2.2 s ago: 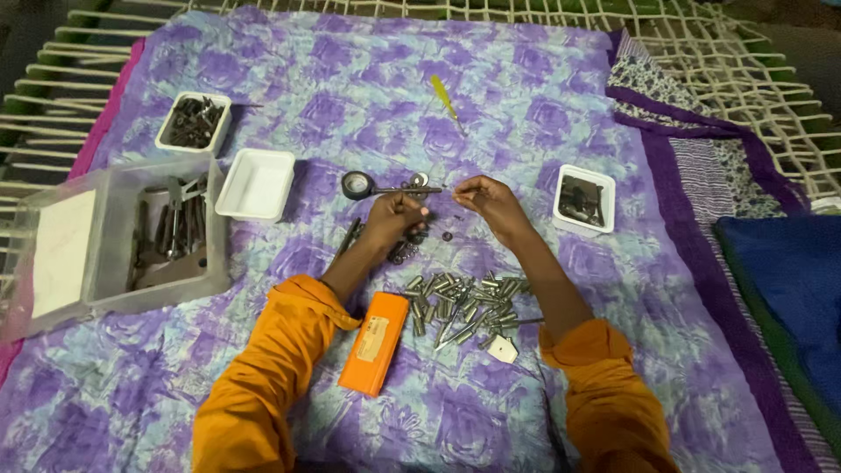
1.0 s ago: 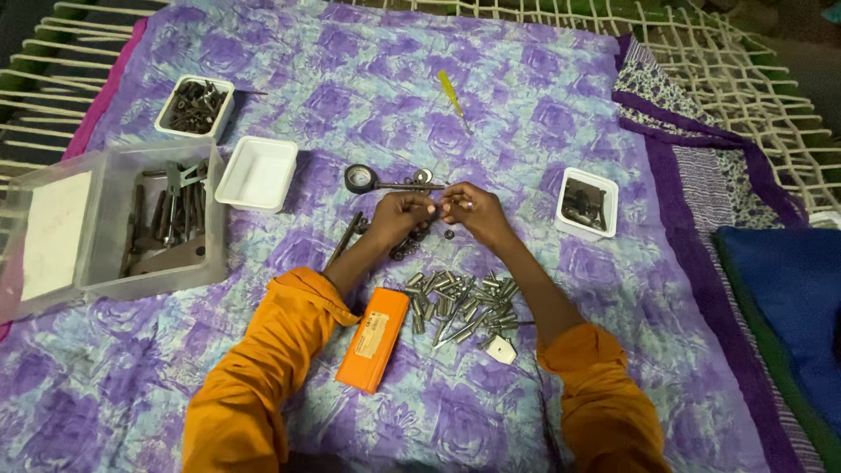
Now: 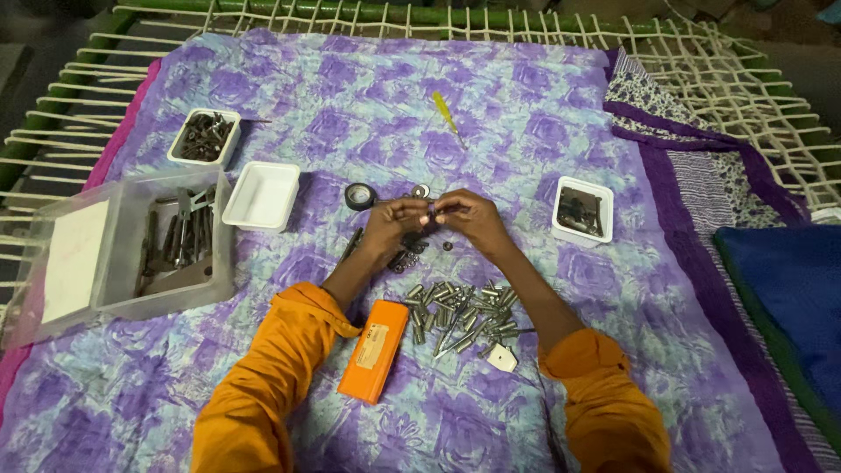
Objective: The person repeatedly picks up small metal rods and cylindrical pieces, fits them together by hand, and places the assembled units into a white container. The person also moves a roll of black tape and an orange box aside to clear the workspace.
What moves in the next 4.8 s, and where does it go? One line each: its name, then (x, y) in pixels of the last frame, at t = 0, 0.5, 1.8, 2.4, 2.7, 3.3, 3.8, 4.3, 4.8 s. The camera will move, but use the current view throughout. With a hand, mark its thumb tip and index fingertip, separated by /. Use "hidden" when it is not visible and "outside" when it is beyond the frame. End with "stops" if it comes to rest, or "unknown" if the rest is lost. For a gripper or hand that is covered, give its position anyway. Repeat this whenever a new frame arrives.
long dark metal bolt: (351, 247) (351, 247) (351, 247) (351, 247) (351, 247) (351, 247) (351, 247) (322, 261) (410, 217)
dark metal bolt: hidden hidden (417, 220) (418, 223) (423, 224) (423, 215) (405, 239) (396, 242) (396, 242)
left hand: (423, 221)/(425, 205) (423, 215)/(423, 209) (403, 226)/(406, 220) (407, 224)/(409, 222) (412, 225)/(411, 225) (413, 216)/(408, 226) (389, 214)/(399, 232) (347, 248)/(340, 241) (406, 227)/(409, 222)
right hand: (438, 221)/(435, 209) (441, 213)/(436, 202) (434, 221)/(429, 208) (437, 220)/(433, 212) (442, 207)/(435, 218) (439, 211)/(440, 220) (449, 209)/(454, 199) (443, 219)/(442, 203) (433, 221)/(429, 207)

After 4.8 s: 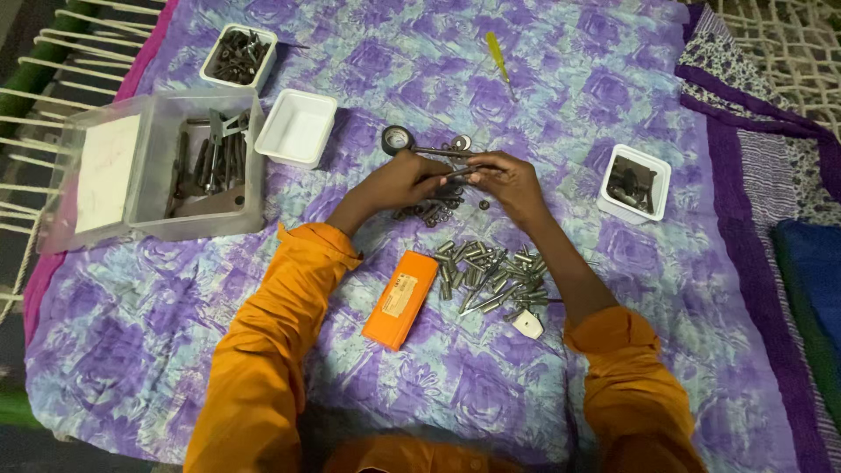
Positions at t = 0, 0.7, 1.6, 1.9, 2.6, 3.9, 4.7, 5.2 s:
long dark metal bolt: (456, 172) (454, 177) (454, 178) (455, 179) (452, 190) (450, 188) (455, 186) (456, 184)
right hand: (471, 179)/(468, 163) (476, 182)/(473, 170) (466, 182)/(470, 170) (466, 186)/(471, 169) (467, 185)/(470, 186) (458, 193)/(472, 194) (469, 192)/(472, 181) (469, 182)/(471, 179)

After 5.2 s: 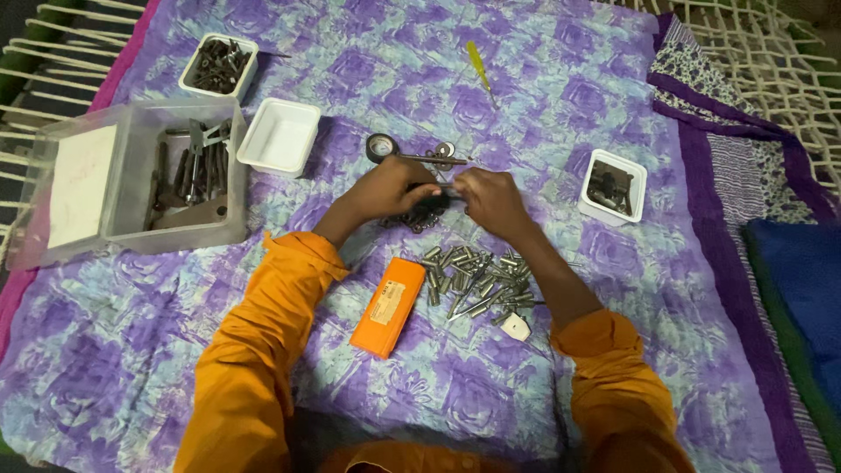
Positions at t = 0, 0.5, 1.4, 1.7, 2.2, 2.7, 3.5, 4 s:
left hand: (437, 194)/(428, 190) (438, 195)/(427, 190) (441, 197)/(430, 190) (431, 194)/(433, 189) (431, 195)/(439, 173) (405, 185)/(416, 177) (406, 184)/(419, 173) (410, 182)/(419, 169)
right hand: (455, 186)/(457, 183) (460, 168)/(461, 192) (460, 166)/(458, 193) (449, 200)/(464, 195) (457, 189)/(464, 184) (455, 193)/(476, 190) (453, 188)/(470, 193) (457, 187)/(472, 183)

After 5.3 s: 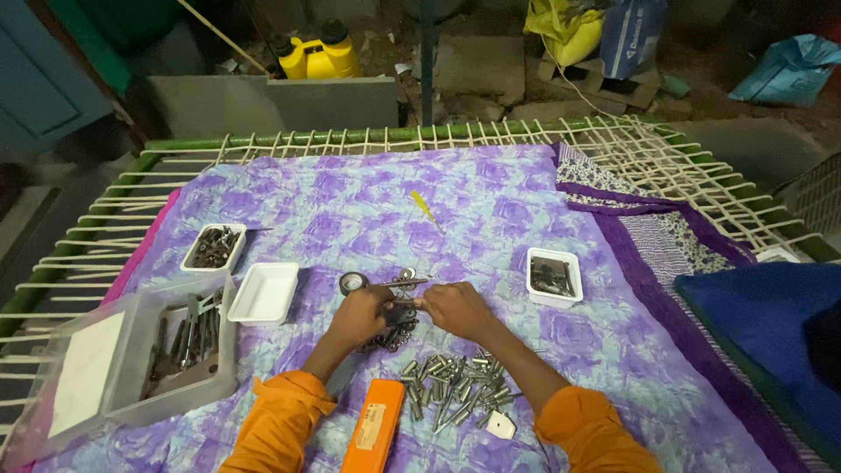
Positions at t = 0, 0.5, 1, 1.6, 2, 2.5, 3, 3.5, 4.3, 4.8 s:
left hand: (382, 310)/(392, 298) (383, 310)/(391, 301) (382, 307)/(390, 298) (387, 308)/(395, 297) (391, 308)/(398, 295) (390, 301)/(397, 294) (392, 297)/(398, 289) (404, 308)/(406, 294) (406, 317)/(398, 309) (406, 303)/(396, 307)
right hand: (416, 303)/(432, 305) (412, 314)/(431, 307) (416, 304)/(420, 309) (414, 306)/(434, 304) (423, 287)/(436, 301) (414, 300)/(433, 302) (415, 295)/(431, 304) (417, 296)/(428, 306) (427, 315)/(418, 311) (429, 308)/(409, 296)

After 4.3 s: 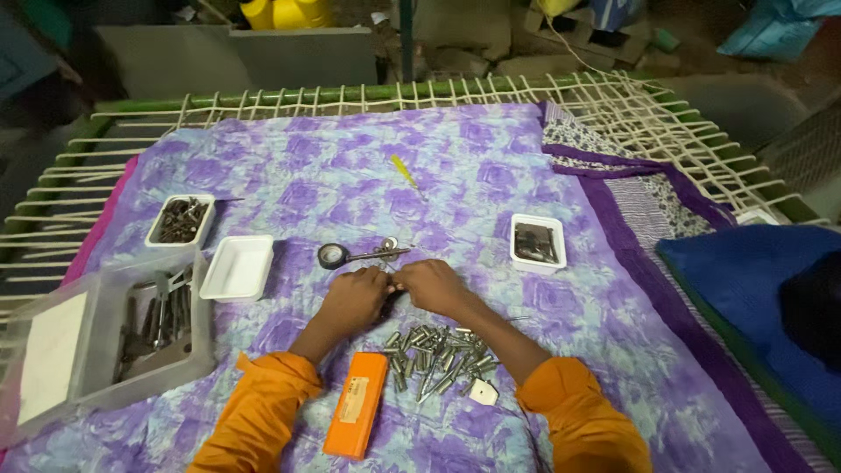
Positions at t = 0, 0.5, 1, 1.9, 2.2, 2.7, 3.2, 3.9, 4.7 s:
long dark metal bolt: (393, 281) (385, 274) (390, 260) (435, 232) (446, 233) (351, 236) (151, 279) hidden hidden
left hand: (387, 292)/(379, 285) (386, 278)/(376, 282) (367, 265)/(371, 260) (364, 269)/(364, 262) (356, 263)/(356, 263) (383, 279)/(380, 272) (389, 270)/(388, 261) (178, 268)/(170, 259) (171, 252)/(144, 257)
right hand: (409, 290)/(399, 286) (410, 282)/(390, 271) (421, 262)/(411, 252) (443, 237)/(444, 234) (451, 232)/(443, 237) (351, 249)/(351, 245) (147, 258)/(139, 246) (464, 281)/(463, 276) (459, 272)/(462, 266)

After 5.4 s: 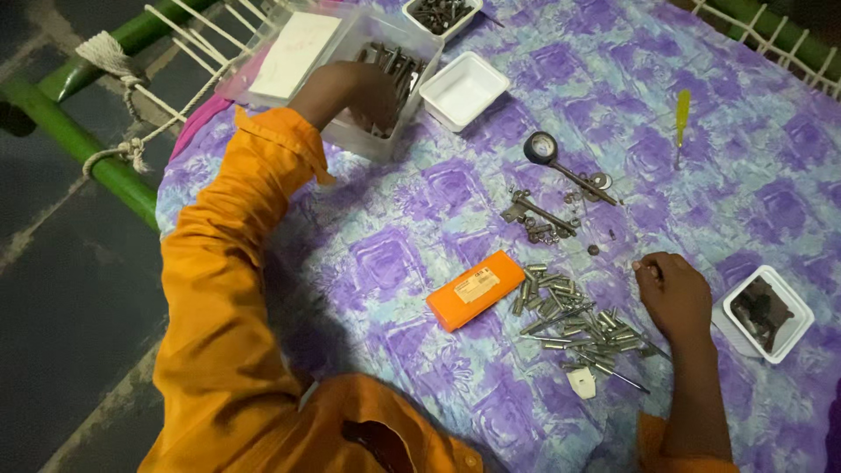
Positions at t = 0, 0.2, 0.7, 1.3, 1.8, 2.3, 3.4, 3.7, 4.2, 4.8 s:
dark metal rod with pointed tip: (583, 183) (583, 183) (583, 183) (583, 183) (584, 198) (591, 202) (608, 242) stops
small thin metal pin: hidden hidden hidden hidden hidden (609, 244) (628, 251) (633, 251) (636, 252) (640, 251)
left hand: (378, 108)/(367, 105) (372, 101)/(361, 99) (400, 107)/(385, 107) outside (571, 193)/(582, 182) (593, 196)/(580, 197) (598, 237)/(590, 230) stops
right hand: (636, 267)/(645, 265) (635, 267)/(643, 267) (629, 270)/(639, 270) (631, 269)/(636, 269) (631, 274)/(641, 275) (603, 262)/(605, 254) (633, 254)/(631, 245) (636, 253)/(631, 244) (643, 248)/(655, 231) (633, 256)/(661, 236)

